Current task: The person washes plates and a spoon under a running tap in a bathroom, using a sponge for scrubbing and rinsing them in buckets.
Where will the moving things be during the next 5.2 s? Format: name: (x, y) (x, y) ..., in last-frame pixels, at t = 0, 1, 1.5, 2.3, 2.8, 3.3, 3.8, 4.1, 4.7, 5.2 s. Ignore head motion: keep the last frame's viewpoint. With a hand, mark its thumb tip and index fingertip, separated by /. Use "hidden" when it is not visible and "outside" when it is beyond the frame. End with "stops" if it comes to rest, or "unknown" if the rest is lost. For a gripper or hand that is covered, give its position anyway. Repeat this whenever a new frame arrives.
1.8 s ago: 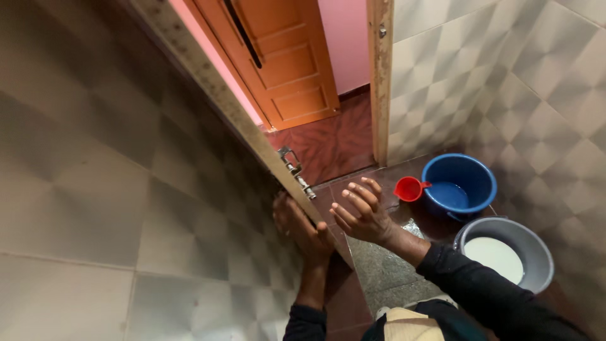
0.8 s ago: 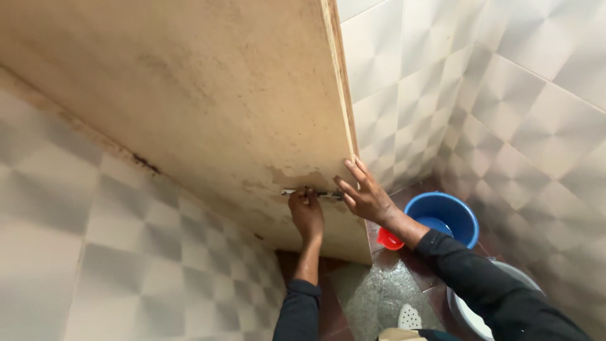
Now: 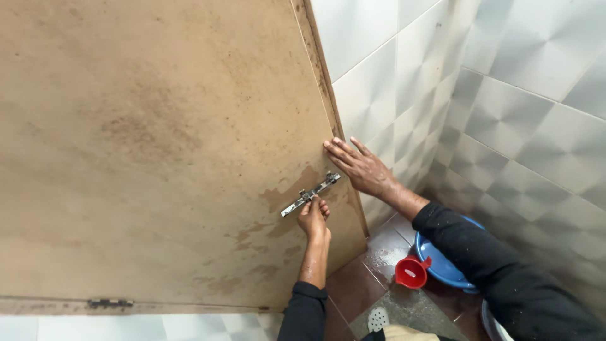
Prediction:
beige wooden door: (170, 152) (206, 244) (206, 244) (206, 244) (206, 244) (206, 244) hidden hidden hidden hidden
metal sliding door bolt: (310, 194) (324, 176) (254, 177) hidden hidden hidden hidden hidden hidden hidden
small white plate: (473, 277) (473, 277) (473, 277) (473, 277) (426, 306) (409, 310) (416, 304) (419, 293) (460, 276) (474, 275)
cream plastic tap knob: hidden hidden (557, 206) (557, 206) (557, 206) (557, 206) (557, 206) (557, 206) (557, 206) (522, 258)
left hand: (316, 196)/(319, 199) (331, 182)/(335, 184) (357, 198)/(350, 186) (425, 266)/(423, 236) (400, 293)/(399, 280) (389, 288)/(387, 285) (395, 282)/(395, 280) (404, 270)/(400, 270) (424, 245)/(430, 239) (435, 238)/(439, 232)
right hand: (351, 165)/(327, 148) (370, 157)/(350, 137) (386, 193)/(392, 168) (450, 286)/(473, 269) (426, 303)/(428, 292) (419, 289)/(420, 290) (429, 295)/(427, 289) (450, 279)/(451, 279) (504, 242)/(508, 244) (504, 224)/(524, 219)

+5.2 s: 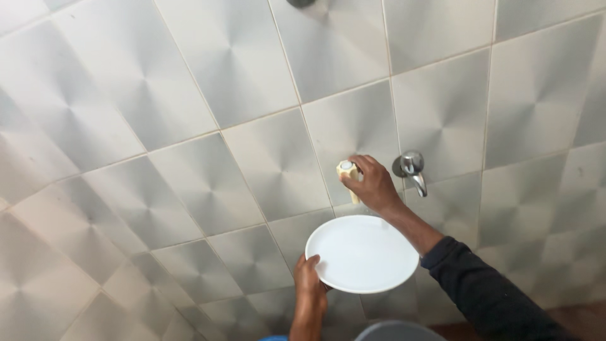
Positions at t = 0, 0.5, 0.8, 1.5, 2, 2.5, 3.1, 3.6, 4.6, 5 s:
small white plate: (363, 254) (356, 255) (363, 258) (381, 285) (379, 289) (384, 285) (371, 291) (371, 289) (375, 297) (377, 300)
cream plastic tap knob: (347, 170) (331, 167) stops
left hand: (315, 254)/(320, 247) (318, 264)/(322, 253) (326, 263)/(326, 255) (342, 287)/(348, 283) (348, 292)/(350, 287) (353, 305)/(353, 297) (338, 303)/(342, 299) (338, 302)/(342, 298) (338, 293)/(352, 301) (337, 291)/(353, 293)
right hand: (340, 175)/(350, 157) (343, 201)/(346, 186) (340, 259)/(348, 230) (343, 296)/(349, 267) (359, 299)/(356, 278) (354, 288)/(364, 260) (353, 314)/(352, 289) (372, 319)/(364, 296) (359, 279)/(367, 262) (351, 294)/(358, 276)

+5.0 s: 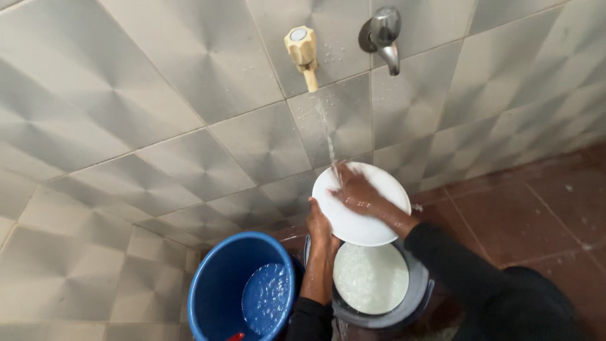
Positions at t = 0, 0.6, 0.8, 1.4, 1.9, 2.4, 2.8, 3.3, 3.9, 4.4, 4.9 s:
small white plate: (361, 204) (348, 199) (341, 207) (335, 192) (346, 198) (320, 199) (305, 201) (314, 207) (291, 214) (299, 210) (366, 280)
small white plate: (370, 277) (370, 277) (370, 277) (370, 277) (370, 277) (370, 277) (357, 264) (359, 257) (359, 209) (346, 165) (340, 170)
left hand: (312, 200)/(328, 196) (323, 194)/(302, 190) (367, 206)/(348, 184) (324, 208)/(319, 196) (317, 195)/(325, 195) (310, 211)/(304, 208) (302, 216)/(298, 216) (312, 219)/(307, 217) (283, 220)/(258, 214) (311, 226)/(309, 224) (320, 241)/(327, 244)
right hand: (328, 200)/(332, 178) (367, 167)/(382, 173) (369, 170)/(375, 178) (339, 176)/(344, 160) (339, 173)/(336, 157) (373, 225)/(373, 224) (384, 248)/(384, 248) (379, 241)/(378, 241) (385, 219)/(379, 207) (395, 210)/(393, 202) (324, 217)/(333, 184)

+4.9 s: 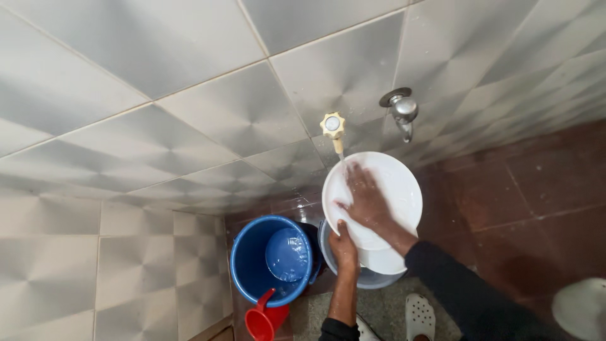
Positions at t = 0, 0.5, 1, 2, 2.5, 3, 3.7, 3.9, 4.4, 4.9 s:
small white plate: (379, 254) (369, 261) (379, 265) (373, 259) (354, 233) (362, 256) (368, 269) (370, 264) (369, 261) (354, 182)
small white plate: (372, 200) (367, 204) (375, 201) (361, 194) (377, 185) (363, 185) (375, 203) (376, 200) (378, 198) (396, 209)
left hand: (338, 222)/(343, 221) (326, 216)/(339, 221) (335, 214)/(348, 231) (325, 210)/(336, 221) (327, 206)/(334, 222) (330, 218)/(330, 212) (361, 219)/(364, 220) (346, 204)/(353, 216) (338, 197)/(347, 212) (346, 189)/(338, 180)
right hand: (343, 205)/(351, 173) (335, 210)/(341, 182) (341, 196)/(349, 175) (353, 231)/(345, 194) (377, 227)/(380, 214) (393, 207)/(387, 199) (369, 188)/(374, 165) (356, 199)/(359, 174) (386, 192)/(396, 173) (435, 220)/(425, 228)

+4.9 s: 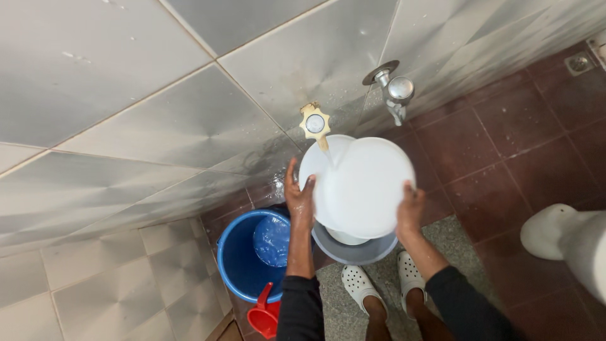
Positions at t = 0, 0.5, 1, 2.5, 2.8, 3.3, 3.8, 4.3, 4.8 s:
small white plate: (317, 166) (345, 227) hidden hidden hidden hidden hidden hidden hidden
small white plate: (365, 188) (364, 178) (306, 188) (289, 207) (306, 215) (337, 229) (368, 244) (315, 187) (298, 206)
large white plate: (348, 238) (349, 217) (349, 201) (332, 183) (328, 187) (334, 192) (351, 182) (363, 203) (370, 173)
left hand: (310, 176)/(300, 167) (313, 174)/(323, 175) (309, 207)/(298, 205) (301, 218)/(296, 214) (305, 210)/(306, 208) (308, 215)/(309, 209) (324, 211)/(324, 208) (317, 197)/(322, 208) (289, 216)/(286, 210)
right hand: (407, 181)/(399, 190) (405, 170)/(404, 177) (365, 200)/(372, 205) (367, 194)/(365, 182) (357, 187)/(369, 171) (332, 214)/(323, 188) (307, 181)/(312, 156) (357, 163)/(372, 161) (359, 179)/(350, 192)

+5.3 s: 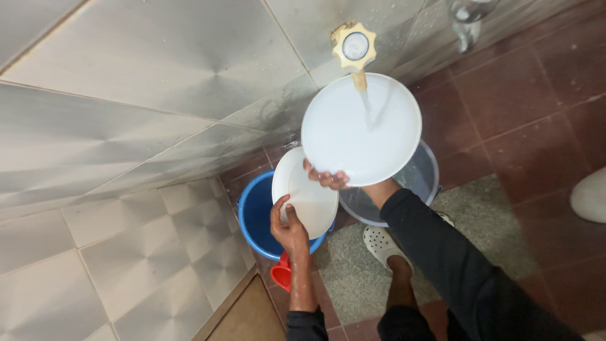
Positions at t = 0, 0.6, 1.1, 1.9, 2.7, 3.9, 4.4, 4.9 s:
small white plate: (305, 194) (310, 203) (353, 225) (303, 178) (336, 179) hidden hidden (445, 161)
large white plate: (362, 130) (361, 137) (355, 167) (348, 179) (377, 192) hidden hidden hidden
cream plastic tap knob: (355, 46) (355, 46) (355, 46) (348, 95) (324, 92) hidden hidden hidden
left hand: (289, 205)/(288, 196) (293, 209)/(293, 196) (312, 193)/(317, 191) (321, 193)/(319, 193) (359, 201)/(352, 201) unknown
right hand: (331, 133)/(313, 166) (387, 142)/(379, 147) (397, 158)/(398, 155) (347, 109)/(346, 76) (392, 139)/(404, 125) unknown

